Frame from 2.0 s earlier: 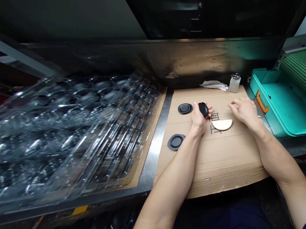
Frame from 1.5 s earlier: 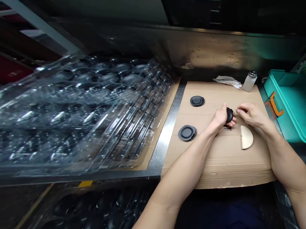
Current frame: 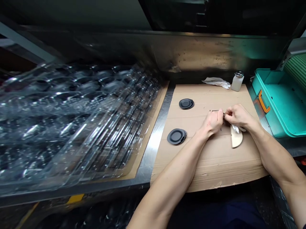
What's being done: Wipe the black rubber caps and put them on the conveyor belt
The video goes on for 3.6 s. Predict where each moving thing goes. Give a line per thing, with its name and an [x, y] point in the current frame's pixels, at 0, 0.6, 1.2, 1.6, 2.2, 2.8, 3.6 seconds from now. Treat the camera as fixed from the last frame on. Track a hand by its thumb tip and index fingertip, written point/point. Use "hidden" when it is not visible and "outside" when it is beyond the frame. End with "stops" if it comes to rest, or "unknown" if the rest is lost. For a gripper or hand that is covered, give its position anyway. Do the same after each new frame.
round black rubber cap: [223, 116] [223, 116] [211, 110] [210, 108] [212, 108] [221, 112] [225, 116]
cream half-round sponge: [236, 137] [236, 137] [236, 137] [223, 108] [215, 107] [226, 106] [229, 106]
small twisted white cloth: [236, 128] [236, 129] hidden hidden [250, 116] stops
left hand: [223, 110]/[224, 123] [220, 108]/[225, 120] [206, 106]/[217, 105] [207, 103]/[214, 100] [207, 102]/[215, 102] [224, 113]/[221, 95] [233, 115]/[225, 95]
right hand: [228, 116]/[228, 120] [228, 116]/[228, 119] [229, 118]/[237, 116] [221, 107]/[224, 103] [214, 112]/[212, 110] [227, 108]/[227, 106] [228, 108]/[227, 106]

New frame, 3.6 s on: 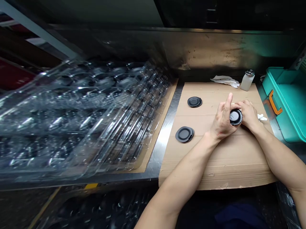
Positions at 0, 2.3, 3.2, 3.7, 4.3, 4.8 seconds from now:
round black rubber cap: [235, 117] hidden [184, 134] stops
round black rubber cap: hidden [291, 94] [221, 105] [226, 109] [225, 105] [226, 109]
cream half-round sponge: [237, 107] hidden [224, 99] [229, 97] [228, 105] [231, 101]
left hand: [243, 116]/[235, 96] [290, 100]/[293, 90] [216, 99]/[224, 96] [221, 100]/[230, 100] [220, 99]/[231, 102] [220, 99]/[232, 99]

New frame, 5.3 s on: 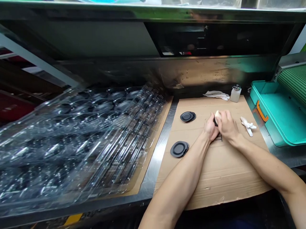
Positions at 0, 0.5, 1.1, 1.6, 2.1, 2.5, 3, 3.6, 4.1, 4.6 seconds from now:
round black rubber cap: [218, 120] [217, 120] [211, 113] [216, 121] [220, 127] [218, 125] [220, 125] [221, 127] stops
cream half-round sponge: [218, 115] [223, 112] [229, 131] stops
small twisted white cloth: [248, 126] [248, 126] [251, 128] [228, 126] [223, 122] [233, 122] [228, 126] [227, 126] [222, 122] [222, 122]
right hand: [218, 117]/[217, 114] [220, 116]/[221, 114] [242, 117]/[243, 117] [222, 118]/[223, 120] [223, 122]/[223, 125] [227, 118]/[227, 120] [223, 120]/[223, 123] [224, 122]/[223, 125] [225, 123]/[227, 126] [226, 124]/[225, 127]

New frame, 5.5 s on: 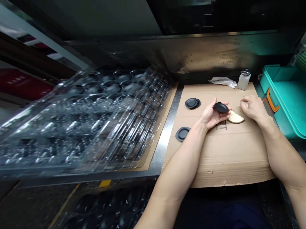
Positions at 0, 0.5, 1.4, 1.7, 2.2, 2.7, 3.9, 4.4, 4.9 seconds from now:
round black rubber cap: [221, 107] [222, 110] [223, 106] [223, 103] [222, 103] [225, 121] [188, 134] hidden hidden
round black rubber cap: hidden hidden hidden hidden hidden hidden hidden outside [288, 70]
cream half-round sponge: [235, 118] [235, 118] [235, 118] [235, 118] [235, 101] [232, 110] [231, 112] [227, 115] hidden
left hand: [216, 98]/[228, 103] [222, 99]/[233, 95] [218, 100]/[225, 99] [231, 102]/[221, 90] [231, 101]/[217, 90] [227, 111]/[224, 117] [191, 141]/[194, 131] outside [299, 57]/[284, 59]
right hand: [242, 103]/[240, 104] [222, 106]/[222, 108] [224, 106]/[223, 109] [242, 99]/[242, 100] [232, 107]/[231, 100] [228, 112]/[230, 109] [226, 113]/[228, 110] [225, 118]/[223, 114] [228, 114]/[227, 111]

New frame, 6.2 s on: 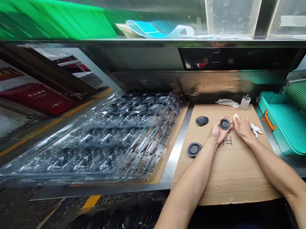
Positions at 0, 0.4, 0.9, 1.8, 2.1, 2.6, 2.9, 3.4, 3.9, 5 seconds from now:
round black rubber cap: [225, 124] [222, 123] [229, 123] [222, 123] [222, 122] [233, 131] [233, 132] [233, 131] [235, 132] [226, 126]
cream half-round sponge: [235, 118] [241, 122] [235, 129] [244, 127] stops
small twisted white cloth: [256, 130] [256, 130] [256, 130] hidden hidden [233, 125] [234, 126] [235, 128] hidden [243, 140]
left hand: [220, 118]/[225, 113] [217, 118]/[224, 115] [225, 119]/[233, 119] [217, 119]/[222, 117] [216, 117]/[223, 117] [231, 119]/[236, 130] [231, 119]/[237, 128] [231, 119]/[236, 133] [234, 123]/[237, 137] [220, 119]/[228, 122]
right hand: [234, 122]/[233, 122] [238, 124]/[240, 120] [229, 126]/[230, 127] [247, 119]/[247, 120] [247, 119]/[247, 121] [234, 124]/[234, 128] [239, 126]/[238, 129] [235, 127]/[237, 132] [238, 130]/[238, 135] [230, 135]/[231, 138]

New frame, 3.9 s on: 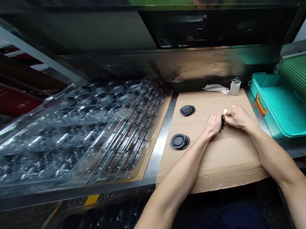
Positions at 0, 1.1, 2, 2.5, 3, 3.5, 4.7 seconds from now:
round black rubber cap: [223, 121] [214, 115] [216, 112] [211, 114] [209, 112] [167, 135] [175, 148]
cream half-round sponge: [226, 112] [226, 112] [212, 114] [230, 108] stops
small twisted white cloth: hidden [230, 129] [239, 130] stops
left hand: [222, 111]/[226, 125] [206, 107]/[216, 110] [211, 108]/[218, 108] [202, 109]/[211, 107] [213, 111]/[208, 103] [175, 130]/[172, 129] [156, 141]/[181, 141]
right hand: [227, 118]/[227, 123] [218, 124]/[219, 127] [214, 121]/[212, 117] [228, 111]/[231, 108] [228, 111]/[231, 107] stops

